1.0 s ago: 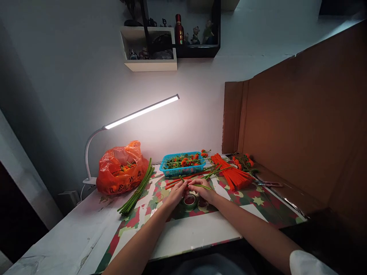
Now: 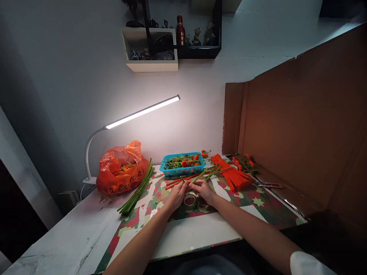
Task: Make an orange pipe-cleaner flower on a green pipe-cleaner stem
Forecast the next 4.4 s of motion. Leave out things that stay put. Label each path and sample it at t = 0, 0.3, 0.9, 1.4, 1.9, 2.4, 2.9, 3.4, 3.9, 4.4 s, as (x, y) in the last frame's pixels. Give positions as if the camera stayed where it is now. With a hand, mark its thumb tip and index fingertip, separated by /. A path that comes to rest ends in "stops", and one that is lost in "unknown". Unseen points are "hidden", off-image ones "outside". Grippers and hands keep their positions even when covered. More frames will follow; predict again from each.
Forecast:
left hand: (188, 182)/(192, 186) (188, 183)/(190, 191) (189, 183)/(189, 194) (190, 184)/(189, 193) (190, 184)/(190, 193) (190, 187)/(190, 195) (188, 182)/(192, 184) (188, 182)/(192, 182) (189, 182)/(192, 184) (189, 182)/(189, 184)
right hand: (189, 184)/(192, 189) (189, 184)/(194, 190) (188, 185)/(191, 192) (187, 186)/(190, 192) (187, 186)/(191, 193) (188, 189)/(192, 196) (188, 185)/(190, 191) (187, 187)/(189, 189) (189, 182)/(190, 181) (190, 185)/(187, 184)

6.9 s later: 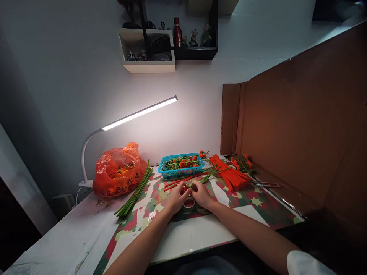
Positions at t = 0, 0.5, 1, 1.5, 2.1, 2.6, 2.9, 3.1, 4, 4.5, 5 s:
left hand: (190, 189)/(189, 191) (185, 183)/(187, 187) (185, 184)/(187, 185) (185, 183)/(186, 185) (184, 181)/(185, 182) (185, 183)/(187, 185) (186, 184)/(188, 187) (188, 188)/(189, 190) (187, 183)/(186, 187) stops
right hand: (190, 190)/(193, 191) (189, 186)/(189, 188) (188, 183)/(191, 187) (188, 183)/(191, 186) (188, 186)/(189, 183) (191, 187)/(188, 184) (191, 188)/(189, 186) (191, 191)/(190, 191) (188, 187)/(190, 189) stops

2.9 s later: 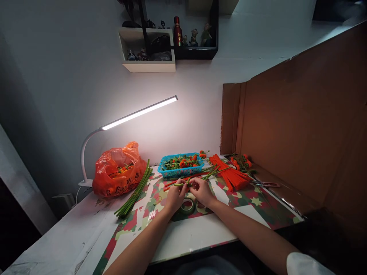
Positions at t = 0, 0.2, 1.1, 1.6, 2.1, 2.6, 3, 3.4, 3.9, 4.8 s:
right hand: (191, 188)/(189, 186) (191, 191)/(190, 191) (188, 187)/(190, 188) (189, 186)/(187, 187) (189, 186)/(189, 189) (187, 188)/(190, 193) (188, 191)/(189, 191) (189, 186)/(189, 189) (190, 184)/(191, 190) (188, 189)/(192, 193)

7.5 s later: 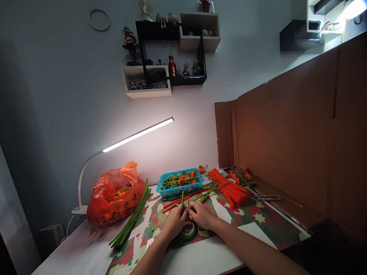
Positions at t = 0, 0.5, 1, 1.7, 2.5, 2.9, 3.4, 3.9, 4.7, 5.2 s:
left hand: (186, 210)/(188, 214) (186, 203)/(187, 206) (186, 202)/(189, 202) (190, 205)/(192, 204) (186, 202)/(185, 200) (186, 201)/(185, 201) (188, 202)/(187, 203) (188, 202)/(187, 203) (185, 198)/(184, 203) (185, 199)/(183, 206)
right hand: (188, 210)/(191, 214) (188, 209)/(191, 210) (186, 206)/(192, 211) (187, 204)/(186, 202) (187, 206)/(188, 207) (188, 204)/(190, 207) (189, 205)/(191, 209) (190, 205)/(187, 206) (188, 206)/(186, 208) (188, 204)/(185, 204)

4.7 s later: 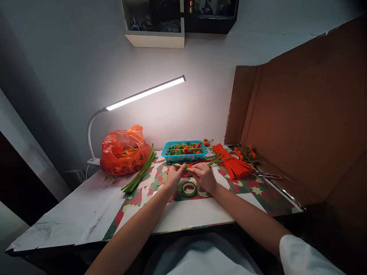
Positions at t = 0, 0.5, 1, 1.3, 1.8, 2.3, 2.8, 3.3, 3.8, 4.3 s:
right hand: (190, 171)/(188, 172) (191, 170)/(187, 169) (190, 171)/(188, 172) (191, 170)/(188, 171) (191, 166)/(190, 169) (193, 163)/(193, 162) (190, 170)/(186, 169) (191, 170)/(189, 170) stops

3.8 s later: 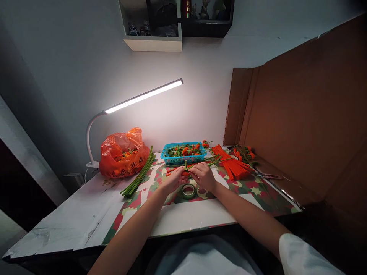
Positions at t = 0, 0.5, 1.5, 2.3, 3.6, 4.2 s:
right hand: (190, 172)/(188, 172) (191, 173)/(188, 174) (191, 167)/(191, 171) (196, 162)/(194, 160) (193, 169)/(192, 172) (194, 172)/(190, 175)

